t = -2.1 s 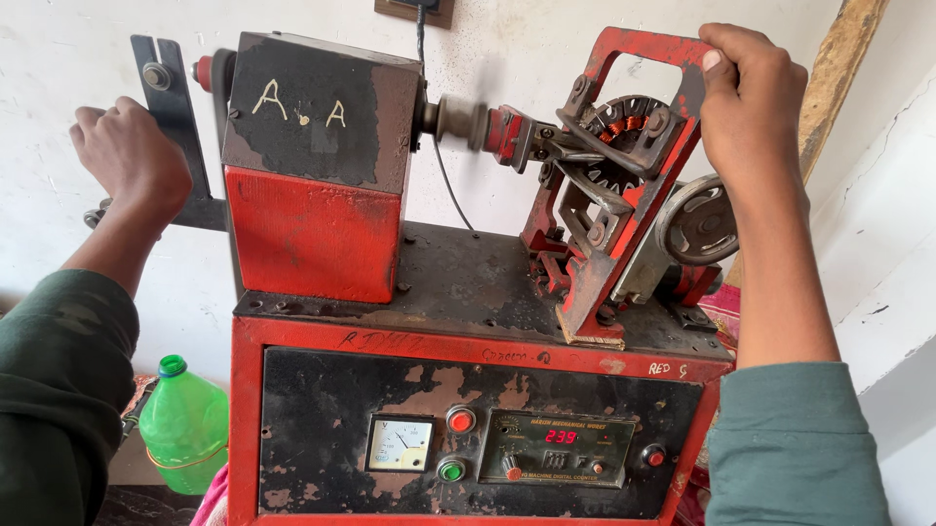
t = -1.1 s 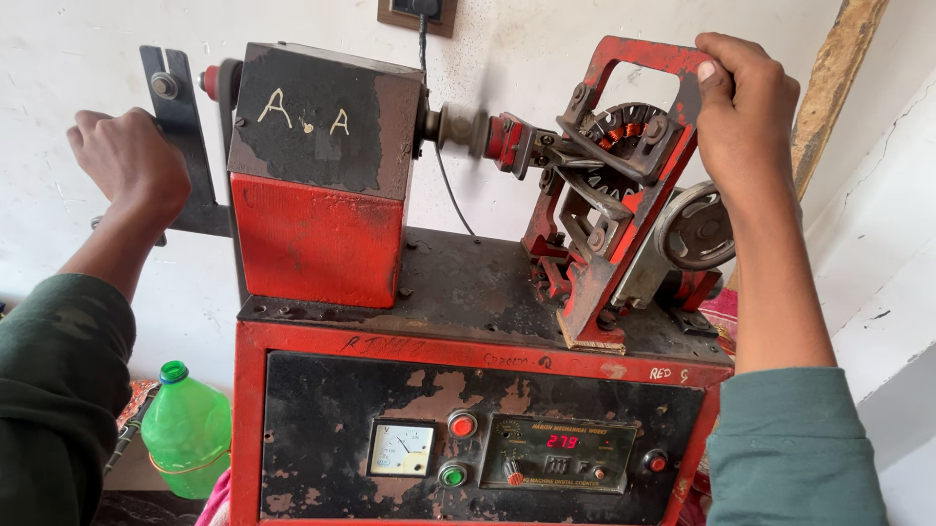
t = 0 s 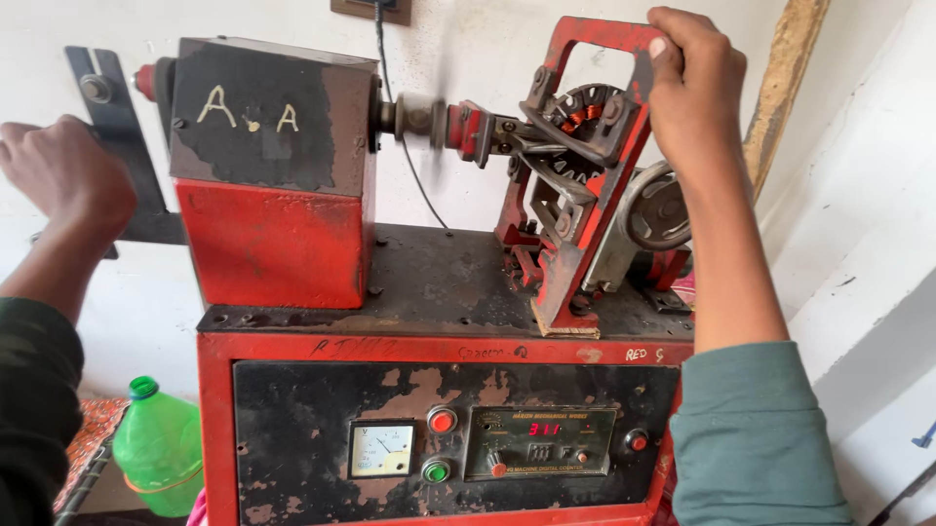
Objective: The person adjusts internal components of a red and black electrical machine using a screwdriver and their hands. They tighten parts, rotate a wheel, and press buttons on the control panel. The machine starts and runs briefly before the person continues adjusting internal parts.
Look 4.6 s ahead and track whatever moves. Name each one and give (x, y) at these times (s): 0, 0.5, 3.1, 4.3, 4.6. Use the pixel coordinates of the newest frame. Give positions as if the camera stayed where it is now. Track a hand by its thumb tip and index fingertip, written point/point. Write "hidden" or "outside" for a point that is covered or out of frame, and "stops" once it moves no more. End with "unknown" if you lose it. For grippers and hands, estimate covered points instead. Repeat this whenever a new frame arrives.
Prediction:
left hand: (80, 137)/(81, 160) (87, 143)/(85, 162) (519, 339)/(509, 296) (505, 322)/(499, 317) (527, 246)/(521, 251)
right hand: (663, 39)/(659, 11) (668, 47)/(654, 12) (609, 176)/(653, 129) (586, 338)/(628, 298) (688, 245)/(709, 229)

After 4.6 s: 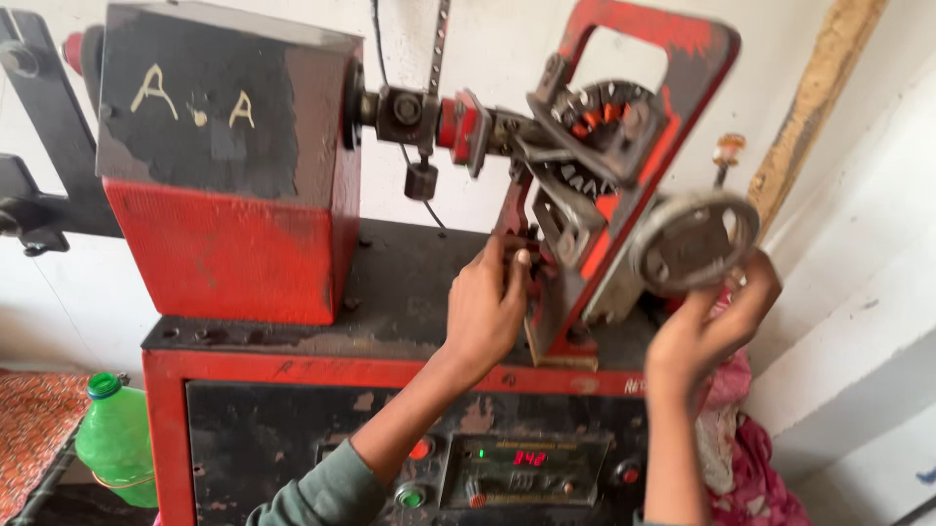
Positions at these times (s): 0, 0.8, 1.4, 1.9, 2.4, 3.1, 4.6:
screwdriver with orange handle: (725, 161) (694, 206) (774, 243) (814, 343) (786, 328) (793, 348) (827, 349)
left hand: (525, 254)/(519, 257) (722, 334)/(705, 312) (764, 214)/(757, 237) (827, 295)/(805, 333) (806, 343)/(801, 341) (806, 346)/(798, 348) (818, 337)/(803, 344)
right hand: (703, 263)/(729, 247) (694, 147)/(729, 145) (804, 206)/(798, 221) (853, 312)/(843, 314) (771, 292)/(785, 317) (759, 304)/(778, 335) (812, 250)/(839, 297)

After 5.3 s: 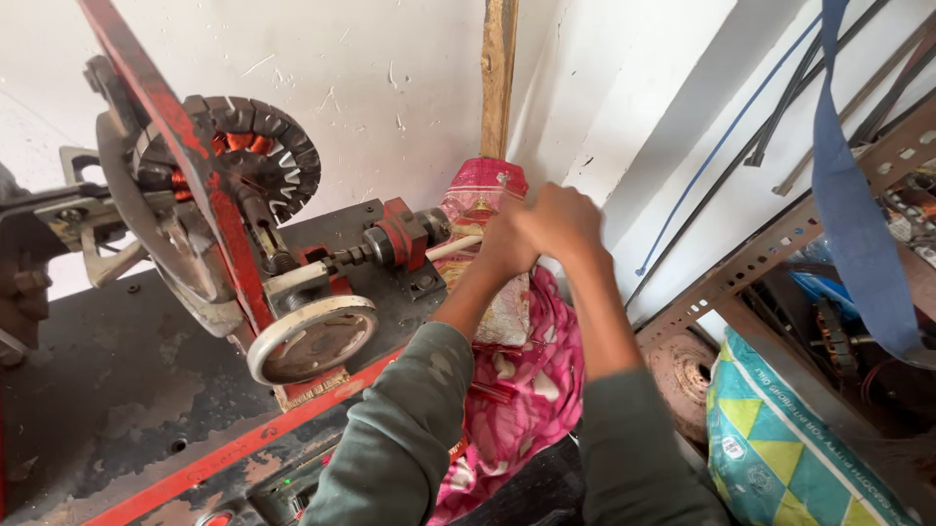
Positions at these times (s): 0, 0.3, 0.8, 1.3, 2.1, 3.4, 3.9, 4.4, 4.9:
round motor stator with copper coils: (241, 165) (241, 165) (241, 165) (241, 165) (248, 144) (237, 134) (233, 142) (243, 138) (231, 148)
screwdriver with orange handle: (549, 235) (551, 237) (489, 276) (477, 277) hidden hidden hidden hidden (486, 301)
left hand: (554, 229)/(552, 221) (554, 226)/(550, 225) (549, 296)/(543, 282) (522, 322)/(526, 299) (426, 351)/(443, 324) (288, 222)/(281, 204) (251, 309)/(248, 313) outside outside/(6, 271)
right hand: (506, 172)/(543, 208) (498, 179)/(544, 204) (503, 269)/(516, 273) (498, 279)/(501, 275) (286, 141)/(289, 78) (234, 131)/(257, 96) (230, 128)/(256, 101) (217, 162)/(201, 129) (216, 166)/(217, 142)

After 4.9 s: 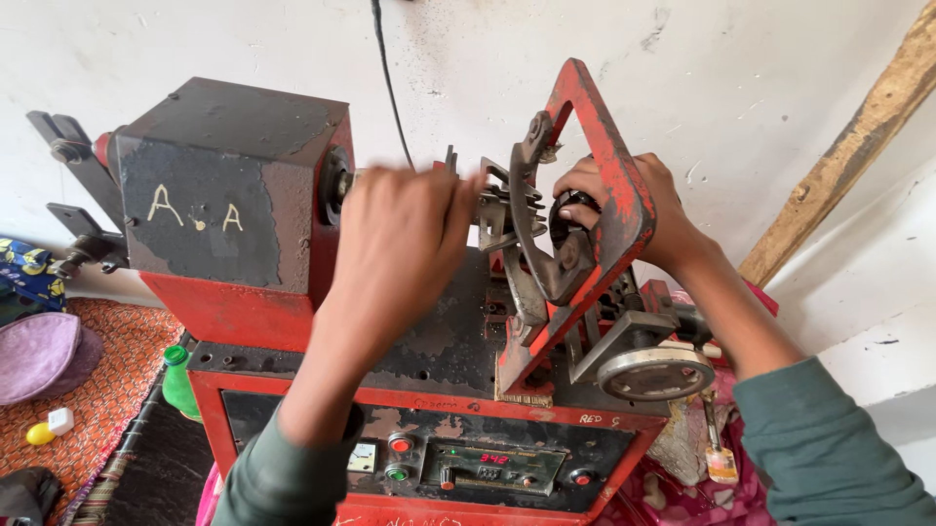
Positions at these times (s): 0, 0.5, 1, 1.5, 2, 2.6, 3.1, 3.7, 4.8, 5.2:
perforated metal winding arm with counterweight: (400, 197) (389, 286) (395, 258) stops
left hand: (478, 178)/(442, 236) (459, 323)/(441, 338) (477, 310)/(476, 283) (546, 283)/(545, 244) (547, 266)/(547, 217) (560, 255)/(558, 234) (522, 275)/(529, 261) (474, 318)/(465, 324) (584, 184)/(583, 174) (581, 166)/(584, 161)
right hand: (559, 213)/(567, 196) (565, 209)/(566, 195) (564, 212)/(567, 197) (575, 204)/(578, 186) (600, 197)/(597, 170) (632, 186)/(628, 169) (599, 196)/(607, 161) (610, 199)/(623, 181) (601, 179)/(614, 169) (615, 145)/(607, 150)

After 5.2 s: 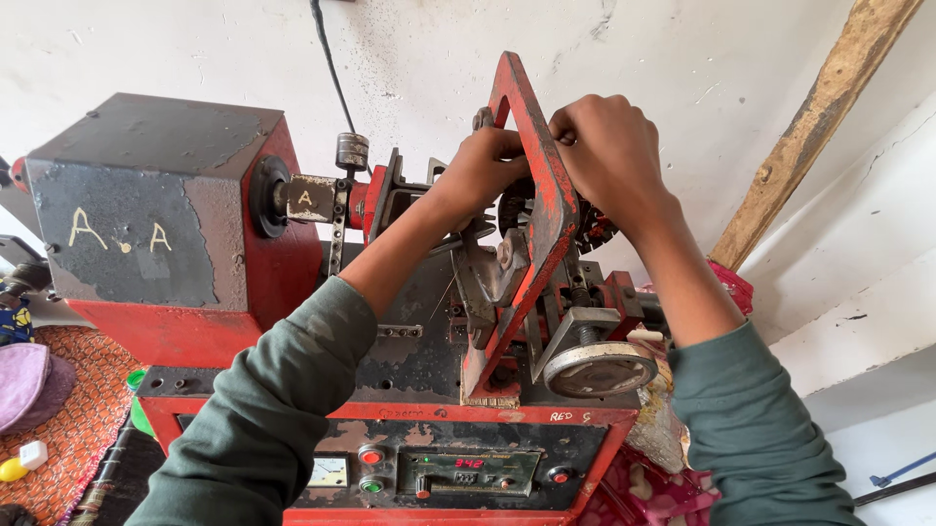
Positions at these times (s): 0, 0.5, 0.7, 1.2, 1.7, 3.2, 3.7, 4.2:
left hand: (534, 161)/(538, 156) (515, 137)/(520, 138) (507, 126)/(515, 131) (514, 134)/(519, 138) (523, 143)/(519, 160) (544, 186)/(541, 167) (522, 170)/(513, 165) (515, 167)/(501, 161)
right hand: (564, 138)/(558, 144) (534, 131)/(545, 133) (522, 137)/(539, 150) (545, 170)/(539, 158) (546, 179)/(534, 153) (560, 237)/(567, 225) (564, 227)/(571, 218) (564, 227)/(571, 221)

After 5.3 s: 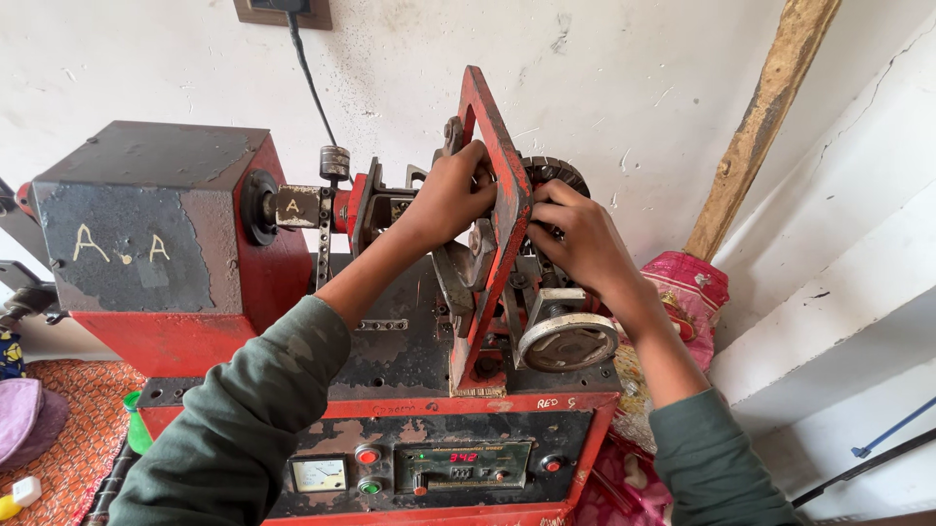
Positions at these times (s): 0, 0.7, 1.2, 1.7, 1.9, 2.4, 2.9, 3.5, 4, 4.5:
left hand: (497, 186)/(486, 173) (506, 186)/(504, 181) (497, 179)/(506, 148) (504, 192)/(484, 191) (499, 192)/(484, 205) (495, 191)/(501, 171) (490, 170)/(498, 155) (494, 167)/(495, 153) (498, 160)/(492, 153) (496, 164)/(500, 162)
right hand: (528, 230)/(524, 217) (529, 230)/(517, 213) (523, 225)/(513, 214) (509, 209)/(513, 200) (511, 194)/(510, 201) (507, 185)/(504, 195) (507, 172)/(505, 168) (509, 159)/(507, 155) (525, 162)/(516, 155) (528, 167)/(521, 164)

